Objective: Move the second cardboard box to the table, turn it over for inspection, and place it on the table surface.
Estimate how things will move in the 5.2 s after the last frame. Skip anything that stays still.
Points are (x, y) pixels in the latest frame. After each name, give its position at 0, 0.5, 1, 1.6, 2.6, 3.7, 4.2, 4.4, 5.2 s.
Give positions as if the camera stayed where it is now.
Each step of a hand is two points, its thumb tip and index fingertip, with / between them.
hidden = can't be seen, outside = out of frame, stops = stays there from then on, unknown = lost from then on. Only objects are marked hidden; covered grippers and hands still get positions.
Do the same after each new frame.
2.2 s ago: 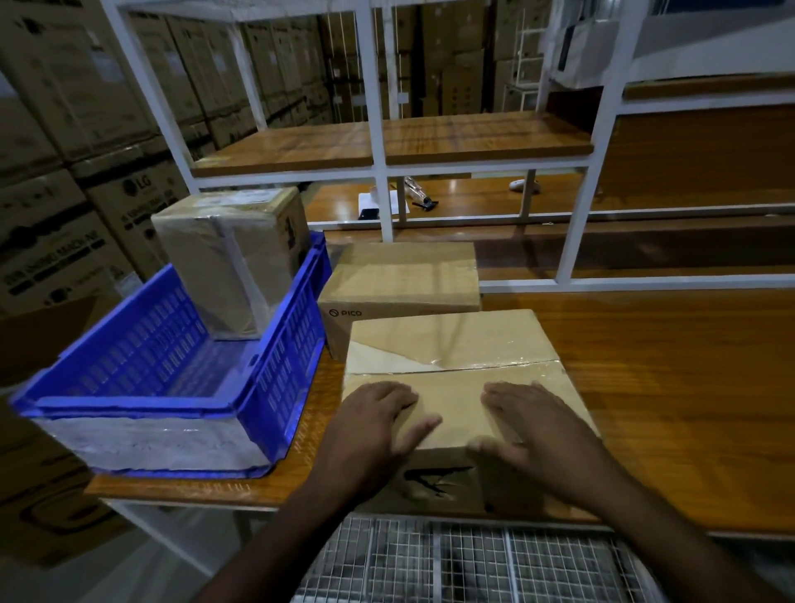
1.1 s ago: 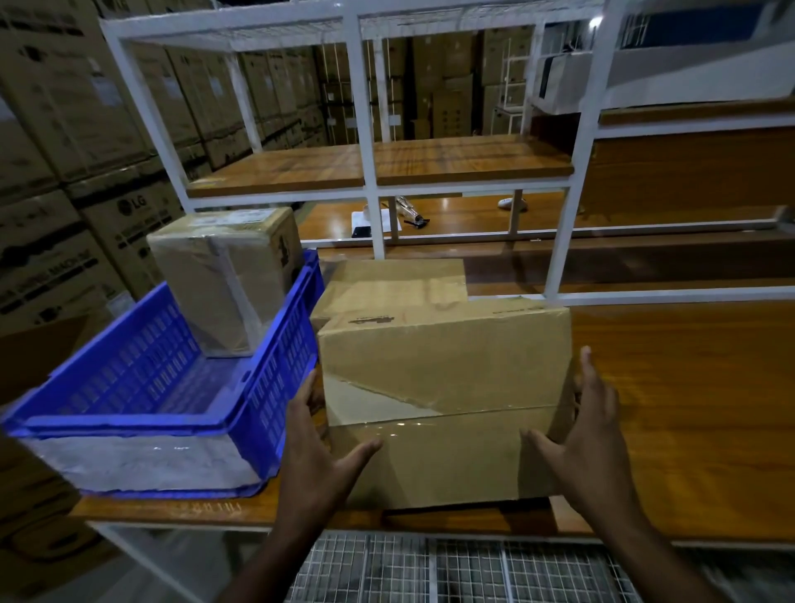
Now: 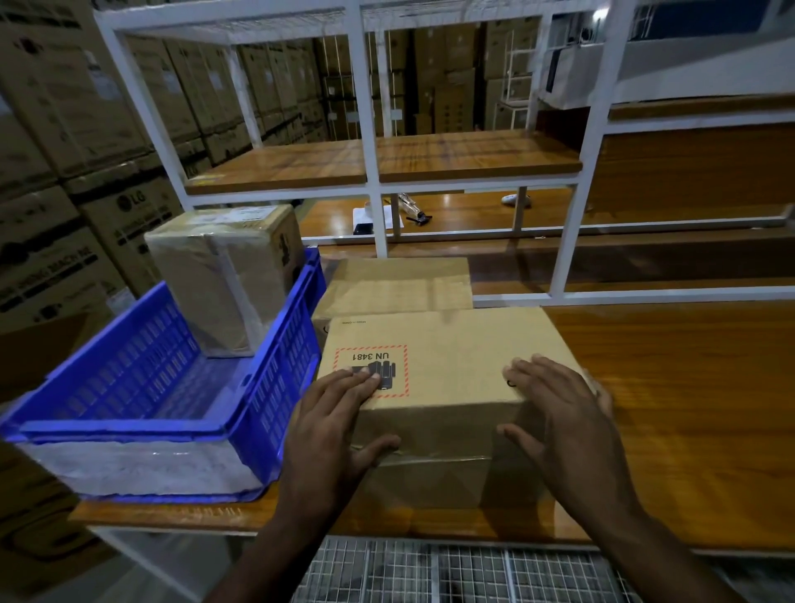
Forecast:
PICO cardboard box with torn hole: (447, 400) (451, 407) (455, 421) (446, 433) (448, 429) (424, 392) (418, 380) (418, 383) (427, 374)
left hand: (400, 439)/(375, 374) (358, 370)/(337, 351) (372, 470)/(321, 394) (379, 498)/(365, 430) (375, 454)/(332, 407) (417, 408)/(374, 309) (409, 395)/(392, 350) (383, 407)/(337, 332) (353, 429)/(356, 398)
right hand: (499, 433)/(505, 373) (546, 364)/(563, 339) (546, 457)/(608, 359) (518, 496)/(531, 428) (532, 482)/(555, 439) (441, 422)/(450, 337) (433, 410)/(444, 344) (445, 419)/(473, 322) (488, 416)/(486, 366)

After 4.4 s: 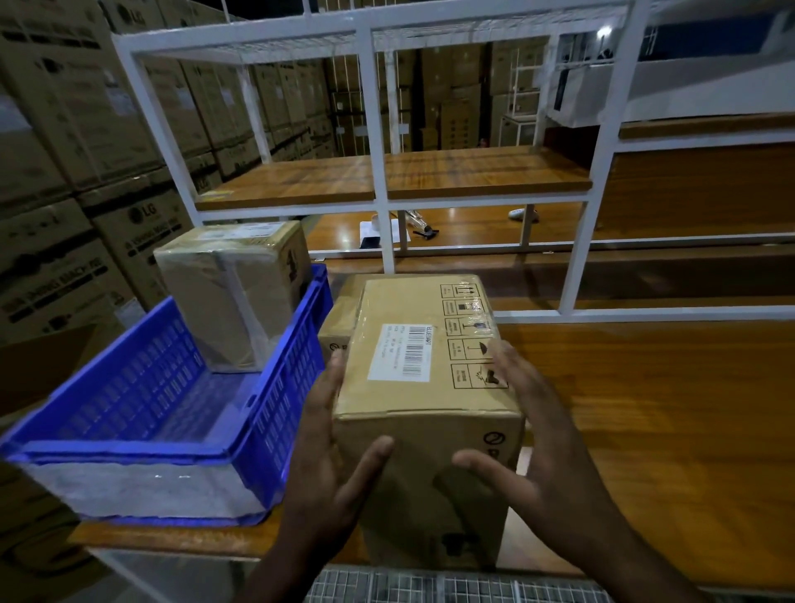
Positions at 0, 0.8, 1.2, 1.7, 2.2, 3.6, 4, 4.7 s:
PICO cardboard box with torn hole: (429, 413) (438, 404) (442, 396) (447, 434) (432, 453) (439, 446) (436, 383) (421, 453)
left hand: (393, 437)/(345, 357) (362, 462)/(364, 425) (376, 492)/(347, 389) (428, 544)/(396, 412) (434, 539)/(403, 435) (393, 530)/(347, 462) (421, 501)/(308, 344) (390, 429)/(365, 368)
right hand: (457, 453)/(486, 350) (503, 452)/(500, 398) (517, 430)/(524, 345) (551, 412)/(511, 332) (463, 482)/(459, 407) (508, 505)/(507, 416) (533, 391)/(525, 303) (457, 444)/(457, 359)

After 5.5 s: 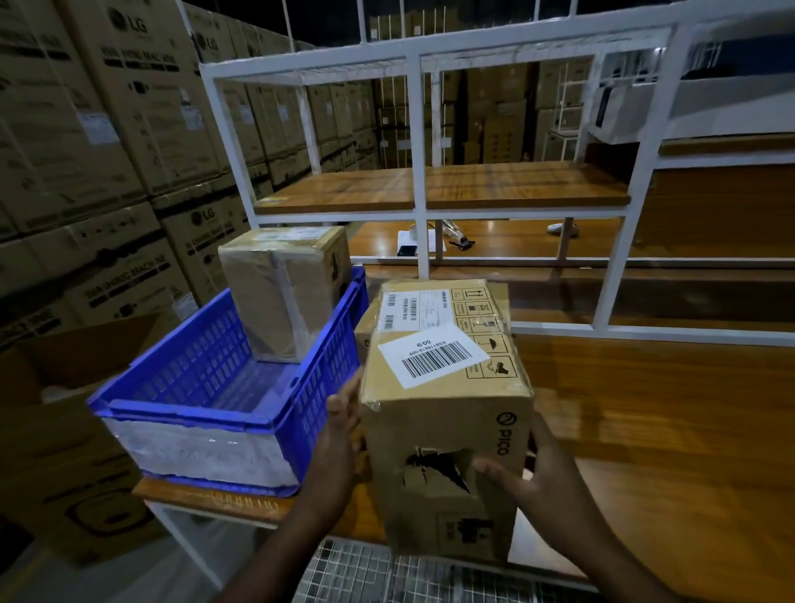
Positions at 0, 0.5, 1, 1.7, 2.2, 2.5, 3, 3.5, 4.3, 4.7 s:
PICO cardboard box with torn hole: (445, 410) (453, 373) (351, 245) (168, 219) (208, 277) (221, 301) (242, 323) (232, 305) (235, 306) (230, 313)
right hand: (472, 466)/(497, 399) (489, 473)/(509, 395) (407, 312)/(414, 236) (251, 247)/(257, 195) (279, 280)/(280, 240) (290, 306)/(288, 273) (309, 306)/(310, 283) (251, 273)/(255, 266) (247, 292)/(265, 275) (244, 290)/(261, 273)

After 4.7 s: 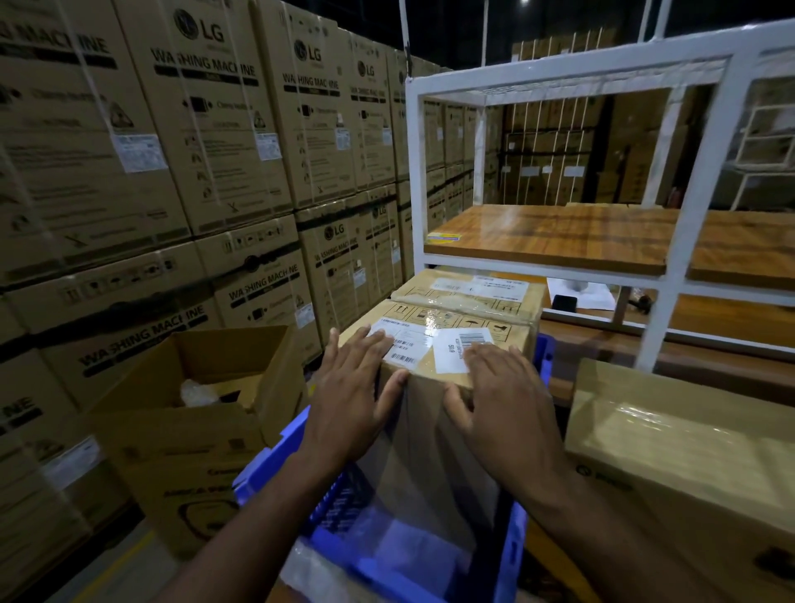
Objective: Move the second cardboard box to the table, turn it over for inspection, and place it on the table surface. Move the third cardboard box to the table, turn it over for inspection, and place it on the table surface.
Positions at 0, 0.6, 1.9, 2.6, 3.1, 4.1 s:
left hand: (403, 366)/(393, 337) (342, 421)/(327, 398) unknown
right hand: (449, 383)/(464, 353) (370, 463)/(365, 424) outside outside outside outside

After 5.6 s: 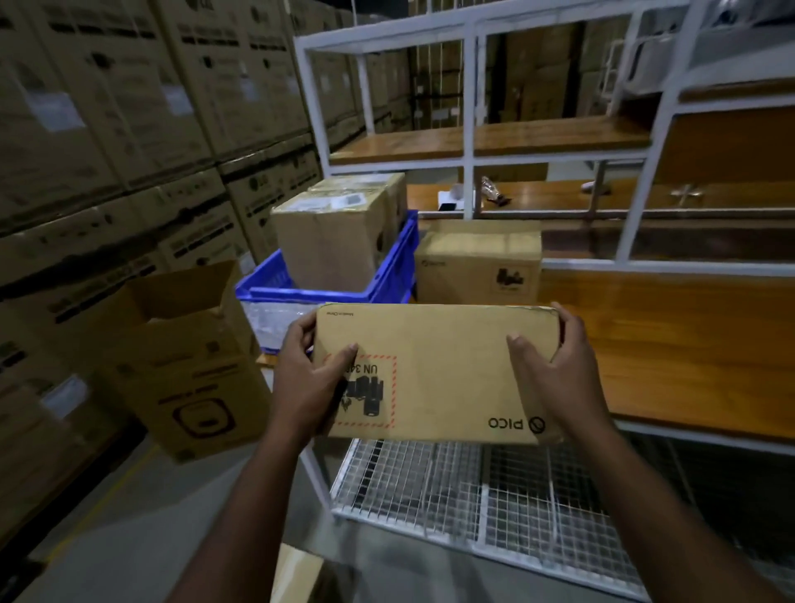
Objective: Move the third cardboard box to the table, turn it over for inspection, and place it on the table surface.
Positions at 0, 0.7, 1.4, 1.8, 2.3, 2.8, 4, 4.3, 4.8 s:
PICO cardboard box with peeled pale face: (437, 372) (483, 303) (476, 287) (482, 284) (484, 283) (486, 270) (490, 314) stops
left hand: (355, 346)/(327, 315) (421, 274)/(396, 248) (477, 280)/(466, 254) (481, 290)/(470, 257) (450, 254)/(447, 250) (449, 261)/(414, 230) (475, 345)/(461, 311) (488, 333)/(471, 304) (489, 347)/(481, 299)
right hand: (513, 333)/(555, 301) (539, 263)/(564, 255) (490, 261)/(499, 259) (481, 289)/(496, 269) (503, 258)/(506, 261) (541, 262)/(573, 232) (506, 363)/(524, 320) (502, 357)/(518, 316) (498, 344)/(510, 293)

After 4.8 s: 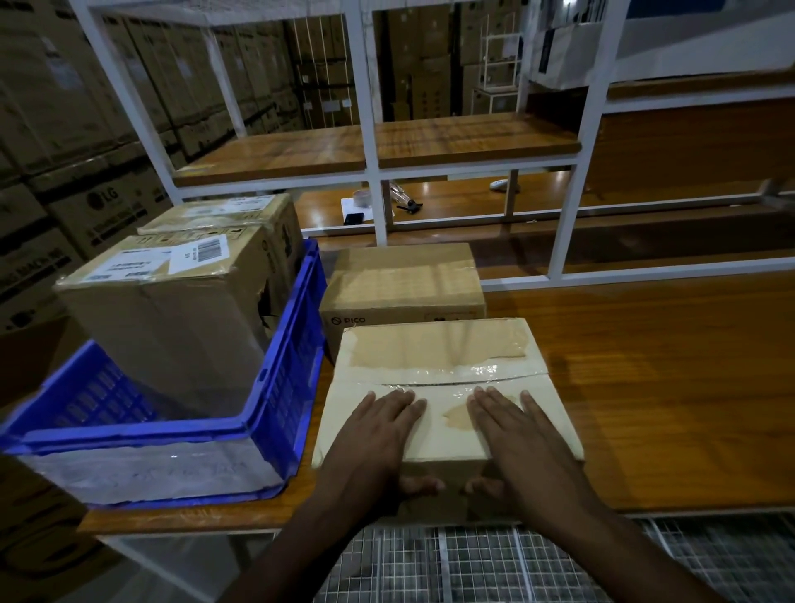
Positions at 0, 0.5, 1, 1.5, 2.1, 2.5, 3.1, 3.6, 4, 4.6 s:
PICO cardboard box with peeled pale face: (445, 410) (445, 410) (446, 395) (441, 398) (431, 389) (438, 383) (435, 387) (438, 350) (439, 415) (432, 409)
left hand: (450, 480)/(424, 388) (426, 409)/(402, 375) (386, 414)/(324, 355) (374, 451)/(295, 381) (411, 421)/(372, 345) (418, 410)/(385, 361) (342, 368)/(307, 344) (342, 401)/(303, 351) (367, 444)/(298, 384) (400, 473)/(375, 397)
right hand: (461, 467)/(465, 382) (465, 435)/(473, 377) (512, 416)/(556, 341) (519, 435)/(582, 357) (485, 409)/(520, 335) (474, 411)/(487, 349) (523, 339)/(539, 340) (531, 374)/(580, 313) (521, 461)/(587, 358) (495, 462)/(498, 385)

